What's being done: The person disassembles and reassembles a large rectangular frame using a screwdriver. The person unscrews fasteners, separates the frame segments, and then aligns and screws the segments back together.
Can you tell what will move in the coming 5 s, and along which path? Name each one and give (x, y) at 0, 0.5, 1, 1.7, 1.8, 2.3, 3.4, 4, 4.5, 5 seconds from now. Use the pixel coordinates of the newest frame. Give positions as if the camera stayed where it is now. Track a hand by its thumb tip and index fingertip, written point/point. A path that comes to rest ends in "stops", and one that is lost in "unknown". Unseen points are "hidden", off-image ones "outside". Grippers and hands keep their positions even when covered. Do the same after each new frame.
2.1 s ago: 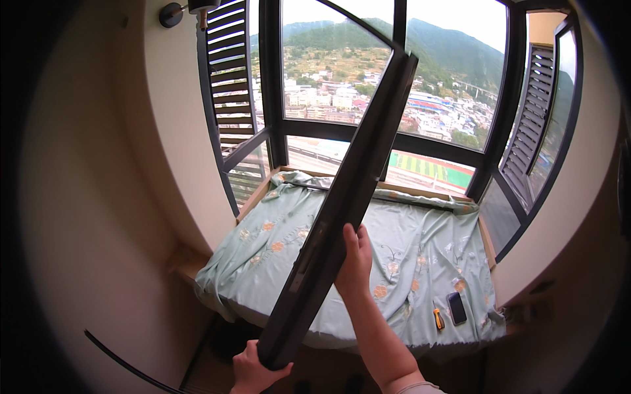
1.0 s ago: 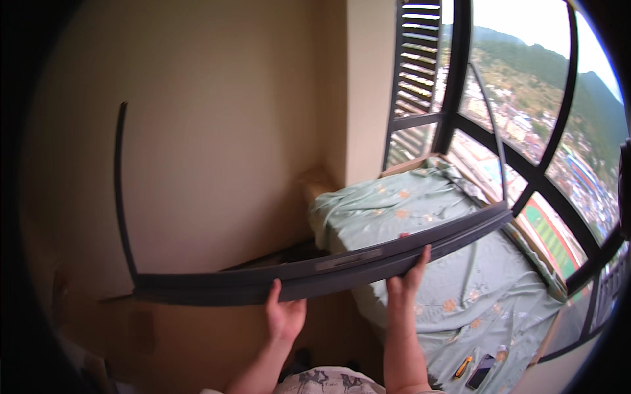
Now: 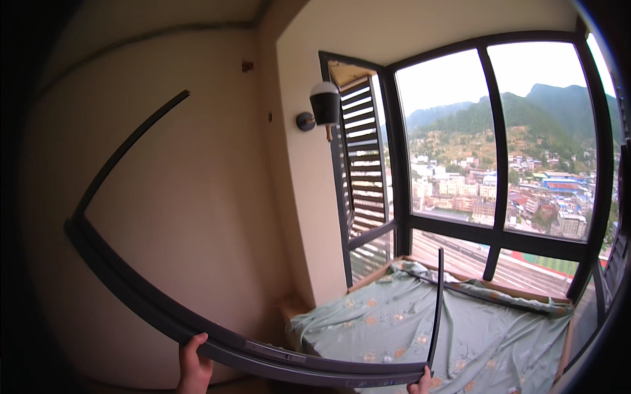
dark gray U-shaped screen frame: (237, 353) (235, 293) (232, 283) (134, 323) (111, 324) (74, 315) (88, 334) (91, 359) (89, 359) (91, 367)
left hand: (201, 337)/(200, 322) (213, 270)/(223, 259) (174, 215)/(206, 217) (97, 286)/(113, 278) (82, 291)/(97, 284) (79, 333)/(84, 332) (83, 329)/(95, 332) unknown
right hand: (430, 366)/(423, 364) (419, 365)/(412, 363) (406, 378)/(396, 381) outside outside (89, 340)/(84, 318) (121, 348)/(123, 349) (178, 307)/(178, 312) (190, 304)/(190, 310) (147, 323)/(150, 327)

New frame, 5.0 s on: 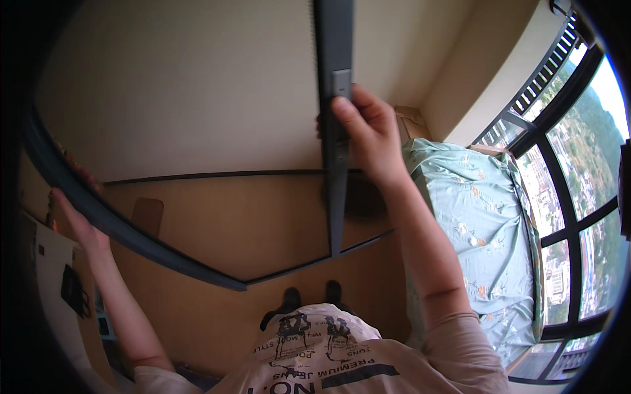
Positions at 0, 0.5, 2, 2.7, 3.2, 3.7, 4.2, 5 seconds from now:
dark gray U-shaped screen frame: (128, 234) (138, 234) (267, 259) (363, 249) (419, 235) (440, 236) (444, 234) (452, 226)
left hand: (58, 192)/(72, 165) (72, 215)/(86, 189) (171, 187)/(191, 164) (371, 200)/(375, 189) (442, 231)/(446, 246) (451, 238)/(449, 255) (451, 228)/(447, 240) (456, 229)/(442, 223)
right hand: (333, 100)/(325, 107) (141, 202)/(152, 188) (393, 329)/(395, 329) (372, 374)/(372, 376) (319, 388)/(317, 383) (311, 371)/(307, 362) (329, 350)/(323, 344) (336, 326)/(332, 322)

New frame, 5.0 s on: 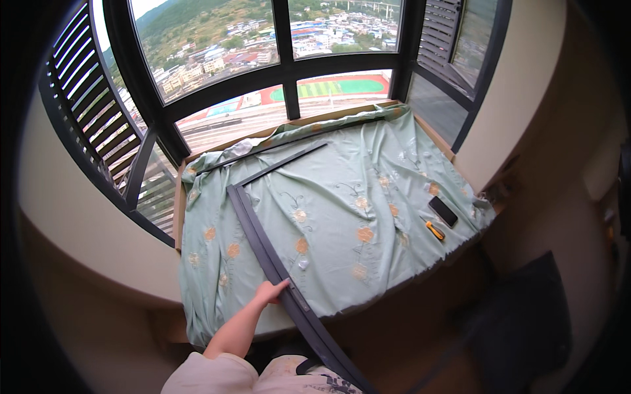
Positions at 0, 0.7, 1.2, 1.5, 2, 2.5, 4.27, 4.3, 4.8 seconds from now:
dark gray U-shaped screen frame: (281, 281) (262, 265) (257, 268) (267, 262) (291, 283) (278, 286) (275, 293) stops
long thin dark gray frame bar: (288, 144) (286, 144) (279, 143) (295, 143) (345, 182) (359, 292) (491, 371) (494, 369) (466, 370)
left hand: (285, 280)/(279, 294) (253, 162)/(255, 152) (262, 151)/(255, 152) (264, 161)/(254, 164) (275, 245)/(268, 249) (298, 359)/(287, 364) outside outside outside
right hand: (419, 375)/(413, 375) outside outside outside (379, 375)/(379, 376) (350, 384)/(347, 382) (502, 370)/(505, 361) (505, 368)/(508, 359) (523, 325)/(517, 323)

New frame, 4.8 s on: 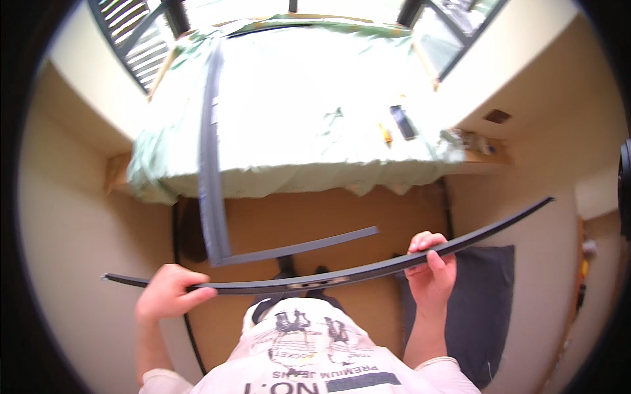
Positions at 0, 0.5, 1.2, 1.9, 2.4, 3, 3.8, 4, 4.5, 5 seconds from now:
dark gray U-shaped screen frame: (209, 148) (209, 148) (209, 148) (209, 148) (209, 148) (213, 143) (250, 146) stops
long thin dark gray frame bar: (330, 279) (369, 238) (386, 238) (344, 121) (376, 109) (360, 117) (356, 149) (360, 150) (371, 167) (371, 183)
yellow and black screwdriver: (385, 134) (385, 134) (385, 134) (385, 134) (385, 134) (385, 134) (385, 134) (373, 128) (425, 221) (394, 268)
left hand: (211, 295)/(193, 296) (153, 228)/(151, 220) (188, 199)/(144, 181) (334, 165)/(332, 154) (369, 256)/(366, 259) (364, 241)/(363, 240) (388, 247)/(384, 243) (388, 244)/(385, 240) (398, 246)/(397, 242) (383, 241)/(383, 239)
right hand: (431, 254)/(423, 246) (514, 223)/(508, 213) (484, 258)/(476, 255) (435, 251)/(437, 263) (412, 226)/(411, 238) (384, 194)/(383, 204) (387, 160)/(388, 154) (376, 137)/(380, 128) (430, 222)/(423, 222) (397, 274)/(394, 271)

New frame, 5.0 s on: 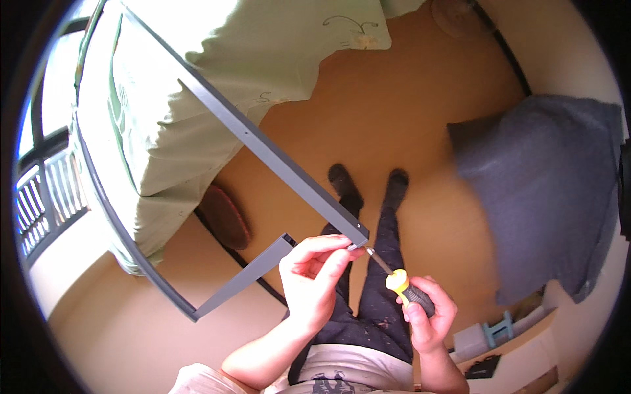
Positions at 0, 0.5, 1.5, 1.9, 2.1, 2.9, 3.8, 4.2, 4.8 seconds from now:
long thin dark gray frame bar: (235, 120) (231, 122) (229, 122) (240, 117) (244, 110) (235, 104) (234, 101) (244, 99) (237, 100)
yellow and black screwdriver: (402, 285) (380, 284) (382, 287) (390, 282) (392, 280) (398, 273) (411, 264) (410, 267) (407, 270)
left hand: (341, 254)/(343, 242) (330, 262)/(329, 244) (334, 256)/(330, 249) (329, 232)/(339, 229) (349, 235)/(349, 242) (329, 251)/(335, 236) (367, 248)/(360, 237) (351, 237)/(369, 204) (338, 246)/(331, 218)
right hand: (409, 303)/(409, 282) (386, 302)/(390, 276) (386, 299)/(394, 273) (401, 302)/(398, 270) (406, 301)/(398, 268) (402, 286)/(400, 272) (463, 281)/(443, 254) (464, 292)/(449, 253) (439, 305)/(444, 267)

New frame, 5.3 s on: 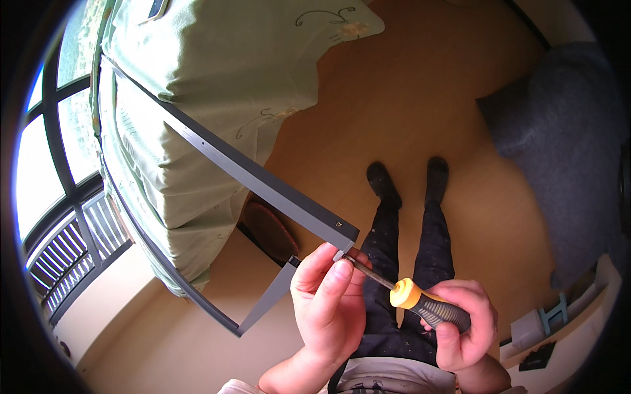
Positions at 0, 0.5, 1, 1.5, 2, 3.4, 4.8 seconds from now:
long thin dark gray frame bar: (204, 138) (201, 143) (202, 143) (203, 138) (219, 139) (221, 148) (218, 154)
yellow and black screwdriver: (412, 296) (420, 292) (446, 293) (428, 252) (395, 184) (379, 198) (368, 209)
left hand: (338, 269)/(327, 239) (332, 270)/(329, 237) (340, 270)/(327, 239) (339, 264)/(325, 224) (353, 258)/(345, 209) (360, 261)/(339, 235) (340, 268)/(337, 226)
right hand: (436, 327)/(447, 289) (445, 330)/(467, 297) (462, 325)/(482, 292) (456, 288)/(457, 241) (357, 245)/(364, 197) (342, 251)/(349, 210) (333, 258)/(341, 216)

